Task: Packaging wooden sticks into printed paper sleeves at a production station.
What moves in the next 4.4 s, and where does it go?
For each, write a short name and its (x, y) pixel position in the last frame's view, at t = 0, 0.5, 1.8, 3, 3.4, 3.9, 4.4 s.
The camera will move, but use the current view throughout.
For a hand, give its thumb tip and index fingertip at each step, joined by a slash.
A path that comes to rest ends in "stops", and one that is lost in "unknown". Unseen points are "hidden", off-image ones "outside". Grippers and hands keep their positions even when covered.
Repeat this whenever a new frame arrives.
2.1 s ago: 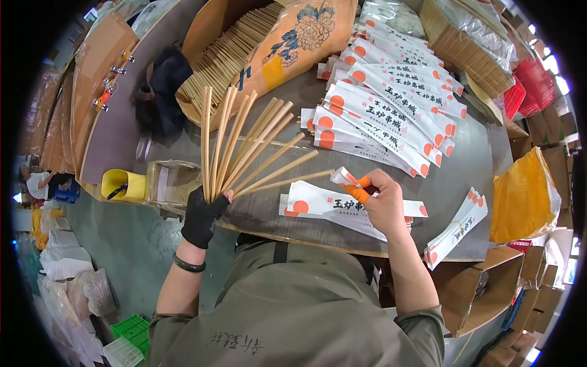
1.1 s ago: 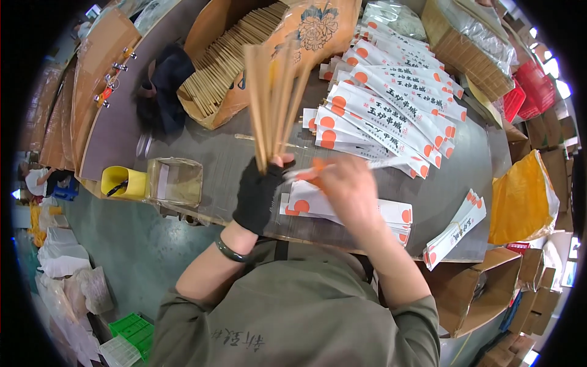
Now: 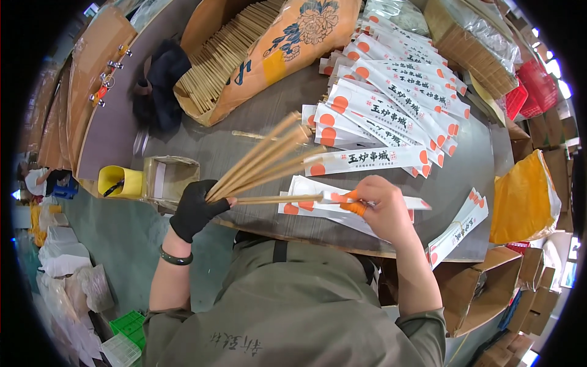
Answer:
bunch of wooden chopsticks: (260, 165) (267, 116) (262, 120) (245, 127) (236, 146) (253, 104) (247, 127)
white printed paper sleeve: (374, 200) (363, 180) stops
white printed paper sleeve: hidden (352, 200) (378, 169) hidden hidden hidden hidden
white printed paper sleeve: hidden hidden hidden (355, 206) (374, 187) (336, 164) (359, 166)
left hand: (234, 201)/(230, 193) (256, 165)/(255, 164) (243, 160)/(242, 158) (244, 172)/(247, 174) (228, 192)/(226, 187) (268, 159)/(279, 156) (243, 171)/(247, 170)
right hand: (346, 205)/(348, 194) (323, 217)/(321, 204) (363, 166)/(365, 163) (330, 217)/(325, 208) (346, 185)/(356, 187) (313, 185)/(309, 173) (327, 213)/(327, 207)

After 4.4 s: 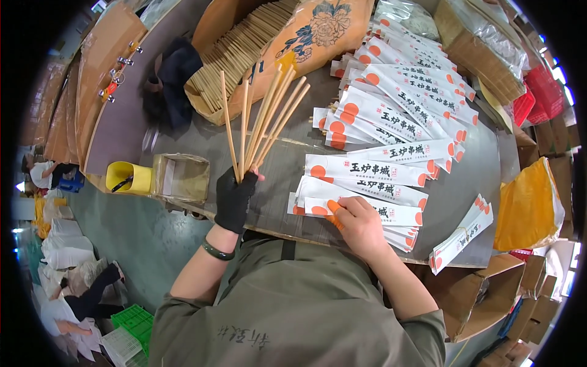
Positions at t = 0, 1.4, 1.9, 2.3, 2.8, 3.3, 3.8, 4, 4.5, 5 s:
bunch of wooden chopsticks: (259, 127) (270, 166) (268, 167) (253, 107) (266, 139) (257, 167) (267, 108) (268, 126) (261, 160) (277, 118)
white printed paper sleeve: (363, 211) (390, 202) (386, 208) (393, 175) stops
white printed paper sleeve: hidden hidden hidden (359, 203) (365, 208) (385, 199) (399, 144) stops
white printed paper sleeve: hidden hidden hidden hidden hidden (356, 206) (356, 206) (362, 206) (385, 195) (347, 199)
left hand: (253, 170)/(257, 170) (233, 202)/(235, 198) (235, 200)/(235, 199) (268, 157)/(272, 157) (249, 178)/(252, 178) (233, 194)/(232, 193) (272, 156)/(276, 153) (262, 164)/(266, 160) (242, 187)/(243, 186) (280, 173)/(287, 171)
right hand: (335, 215)/(336, 209) (356, 208)/(360, 201) (351, 209)/(357, 201) (340, 189)/(339, 173) (336, 207)/(341, 204) (355, 196)/(363, 195) (338, 190)/(341, 167) (330, 219)/(326, 203) (354, 188)/(366, 191) (313, 206)/(313, 197)

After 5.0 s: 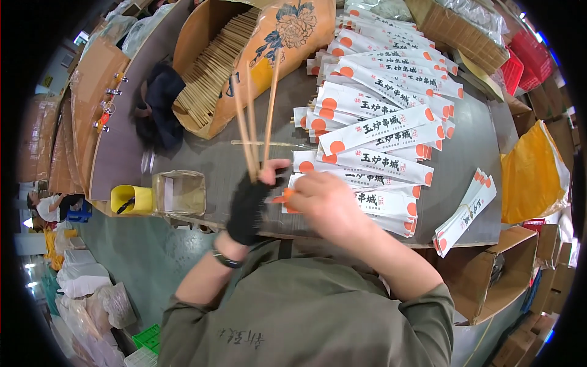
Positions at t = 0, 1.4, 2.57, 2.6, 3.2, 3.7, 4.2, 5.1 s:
bunch of wooden chopsticks: (257, 124) (255, 184) hidden hidden hidden hidden hidden hidden
bunch of wooden chopsticks: hidden hidden hidden hidden (211, 90) (181, 69) (277, 155) (219, 143)
pile of filled paper sleeves: (383, 84) (383, 84) (386, 53) (387, 49) (391, 67) stops
white printed paper sleeve: (335, 191) (349, 141) hidden hidden hidden hidden hidden hidden
white printed paper sleeve: (362, 199) (377, 184) (355, 131) (355, 131) (398, 102) (393, 99) stops
left hand: (266, 176)/(274, 173) (234, 209)/(233, 211) (223, 91)/(203, 102) (224, 90)/(203, 102) (226, 86)/(215, 94) (222, 88)/(213, 85) (284, 181)/(276, 164) (253, 182)/(257, 177)
right hand: (304, 203)/(302, 194) (342, 183)/(351, 185) (374, 95)/(382, 62) (372, 96)/(380, 62) (388, 133)/(386, 99) (318, 156)/(318, 125) (238, 174)/(245, 133) (325, 207)/(321, 190)

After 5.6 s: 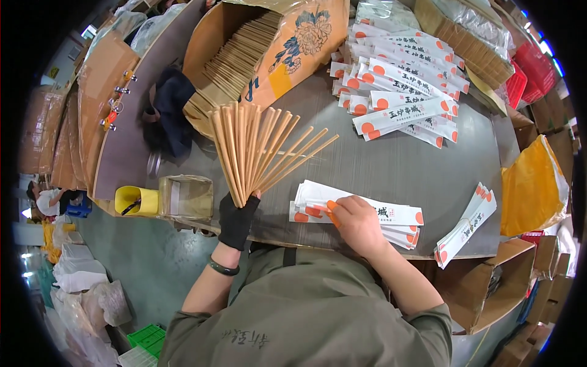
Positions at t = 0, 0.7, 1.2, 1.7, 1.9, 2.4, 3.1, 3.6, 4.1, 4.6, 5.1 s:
bunch of wooden chopsticks: (252, 154) (265, 149) (255, 141) (255, 155) (264, 162) (263, 125) (250, 155) (273, 149) (271, 133) (258, 148) (256, 154)
white printed paper sleeve: (362, 209) (367, 192) (373, 162) (373, 162) (373, 162) (373, 162) (373, 162) (373, 162) hidden hidden hidden
white printed paper sleeve: hidden hidden (362, 211) (378, 189) (383, 194) (381, 144) stops
white printed paper sleeve: hidden hidden hidden (349, 205) (349, 205) (358, 207) (380, 194) (377, 194) (381, 159) stops
white printed paper sleeve: hidden hidden hidden hidden hidden hidden (352, 206) (352, 206) (357, 210) (359, 214) (383, 198)
left hand: (257, 194)/(252, 188) (255, 192)/(253, 183) (266, 180)/(265, 182) (246, 197)/(238, 188) (244, 198)/(237, 186) (269, 171)/(266, 169) (245, 204)/(240, 198) (258, 196)/(255, 185) (274, 178)/(273, 177) (254, 190)/(249, 185) (241, 198)/(235, 188)
right hand: (332, 215)/(333, 206) (336, 204)/(334, 194) (335, 223)/(330, 210) (350, 185)/(362, 189) (352, 193)/(357, 189) (332, 216)/(330, 202) (350, 192)/(360, 193) (340, 208)/(338, 201) (324, 226)/(318, 210) (324, 217)/(327, 209) (349, 198)/(357, 196)

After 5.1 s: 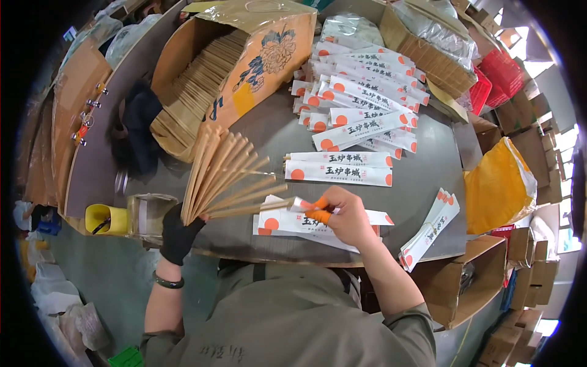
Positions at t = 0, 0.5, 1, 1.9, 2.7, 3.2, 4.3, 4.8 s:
bunch of wooden chopsticks: (218, 174) (220, 148) (221, 167) (219, 177) (223, 166) (218, 181) (236, 163) (222, 173)
white printed paper sleeve: (341, 211) (337, 173) (337, 173) (337, 173) hidden hidden hidden hidden
white printed paper sleeve: (312, 221) (317, 224) (328, 224) (343, 217) (325, 178) stops
white printed paper sleeve: hidden hidden hidden hidden (324, 224) (338, 211) (327, 171) (327, 171)
left hand: (205, 218)/(199, 208) (225, 192)/(224, 194) (220, 207)/(215, 207) (202, 218)/(194, 207) (224, 205)/(222, 203) (212, 225)/(209, 219) (218, 197)/(212, 193) (215, 212)/(212, 209)
right hand: (309, 214)/(316, 211) (283, 239)/(279, 220) (290, 225)/(299, 222) (309, 219)/(311, 215) (290, 241)/(284, 228) (305, 213)/(314, 210) (295, 238)/(291, 225) (291, 233)/(294, 229)

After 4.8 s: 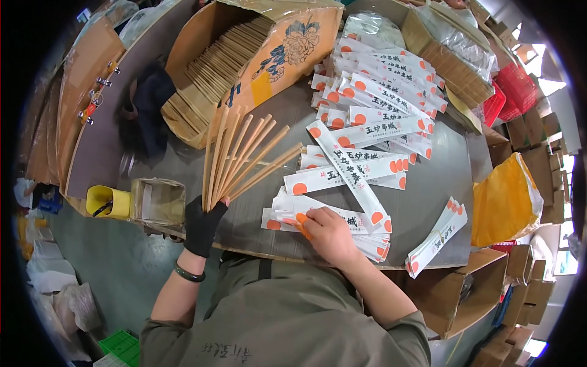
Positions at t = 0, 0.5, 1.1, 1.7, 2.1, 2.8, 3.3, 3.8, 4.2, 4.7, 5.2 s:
bunch of wooden chopsticks: (235, 161) (234, 175) (240, 145) (227, 166) (249, 131) (231, 158) (224, 175) (286, 122) (249, 146) (223, 175) (217, 127)
white printed paper sleeve: (332, 222) (347, 212) (340, 183) (340, 183) (340, 183) (340, 183) (340, 183) hidden hidden hidden hidden
white printed paper sleeve: hidden hidden (330, 217) (350, 205) (318, 191) (346, 145) stops
white printed paper sleeve: hidden hidden hidden hidden (340, 221) (335, 224) (347, 214) (345, 200) (343, 189) (340, 175) hidden
white printed paper sleeve: hidden hidden hidden hidden hidden hidden hidden hidden (331, 221) (348, 204) (338, 182)
left hand: (224, 200)/(222, 197) (215, 218)/(212, 209) (238, 187)/(238, 188) (215, 211)/(212, 208) (258, 183)/(264, 180) (229, 199)/(226, 196) (217, 219)/(214, 213) (282, 182)/(278, 172) (240, 192)/(242, 194) (213, 220)/(213, 216) (239, 174)/(245, 174)
right hand: (301, 228)/(305, 224) (321, 214)/(328, 212) (304, 233)/(299, 220) (319, 205)/(329, 205) (287, 204)/(281, 190) (302, 237)/(298, 228) (316, 213)/(324, 213) (311, 203)/(313, 188) (312, 234)/(305, 224) (319, 204)/(330, 205) (311, 194)/(313, 175)

